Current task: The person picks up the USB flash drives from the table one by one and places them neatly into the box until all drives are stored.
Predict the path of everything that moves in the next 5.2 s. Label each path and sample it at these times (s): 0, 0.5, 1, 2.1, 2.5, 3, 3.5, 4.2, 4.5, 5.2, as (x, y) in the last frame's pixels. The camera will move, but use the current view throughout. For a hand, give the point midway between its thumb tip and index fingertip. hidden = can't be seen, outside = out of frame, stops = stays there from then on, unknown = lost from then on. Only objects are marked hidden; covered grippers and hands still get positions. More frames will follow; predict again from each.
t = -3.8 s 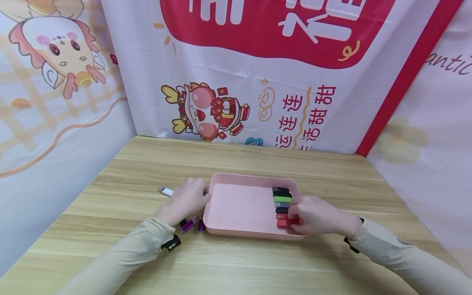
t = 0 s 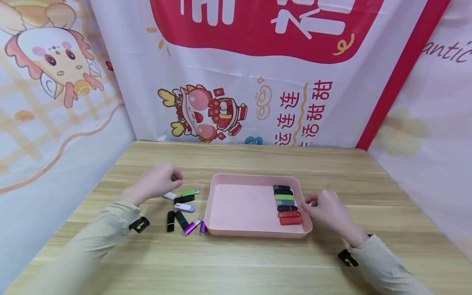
white USB flash drive: (170, 195) (170, 195) (170, 195) (170, 195) (171, 194) (173, 193) (169, 190) (175, 178) (187, 175) (205, 172)
left hand: (179, 183) (160, 192) (160, 190) (162, 195) (160, 196) (162, 195) (159, 193) (166, 183) (178, 181) (196, 178)

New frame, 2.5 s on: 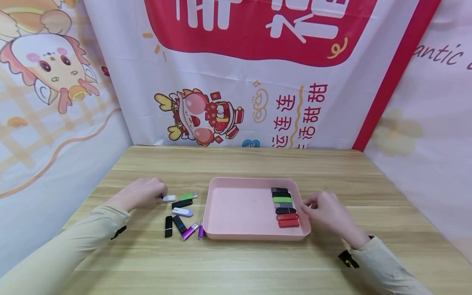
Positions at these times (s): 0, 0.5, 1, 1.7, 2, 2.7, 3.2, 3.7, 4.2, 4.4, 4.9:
white USB flash drive: (169, 198) (170, 197) (166, 194) (172, 182) (185, 179) (203, 175) (209, 176) (216, 179) (219, 183) (222, 185) (225, 187)
left hand: (157, 200) (159, 199) (156, 197) (163, 187) (175, 185) (193, 182) (200, 182) (207, 184) (210, 188) (213, 188) (216, 189)

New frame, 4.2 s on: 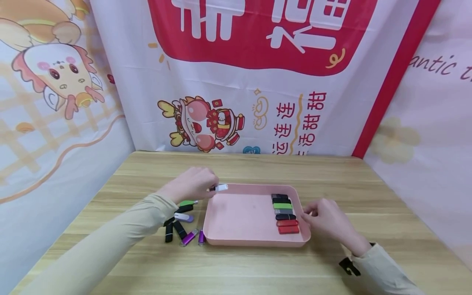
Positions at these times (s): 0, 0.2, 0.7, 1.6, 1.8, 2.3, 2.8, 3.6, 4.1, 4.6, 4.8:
white USB flash drive: (221, 188) (223, 189) (226, 192) stops
left hand: (211, 192) (214, 193) (217, 194) (219, 191) (220, 192) (220, 192) (219, 193) (220, 190) (205, 187) (195, 193) (191, 196)

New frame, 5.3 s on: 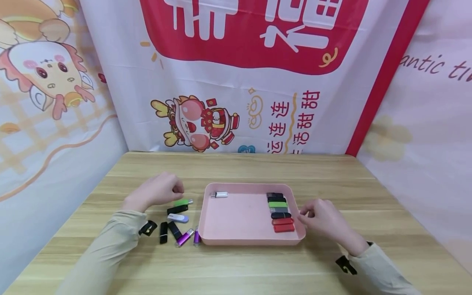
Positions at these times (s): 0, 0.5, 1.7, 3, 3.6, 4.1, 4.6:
left hand: (179, 196) (176, 197) (175, 202) (176, 205) (176, 206) (174, 204) (178, 201)

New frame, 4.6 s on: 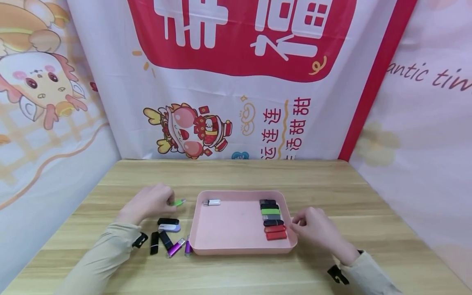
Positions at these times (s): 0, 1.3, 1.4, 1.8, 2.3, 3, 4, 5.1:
green USB flash drive: (178, 203) (202, 203) (205, 203) (210, 205) stops
left hand: (169, 209) (195, 207) (197, 207) (204, 209) (201, 207) (202, 207) (204, 200) (171, 213)

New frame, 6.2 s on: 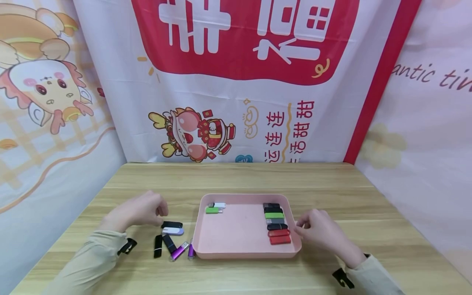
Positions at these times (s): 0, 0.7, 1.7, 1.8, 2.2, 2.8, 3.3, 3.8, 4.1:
black USB flash drive: (172, 225) (172, 224) (172, 223) (173, 222) (173, 221) (173, 220) (172, 216) (174, 212) (177, 209)

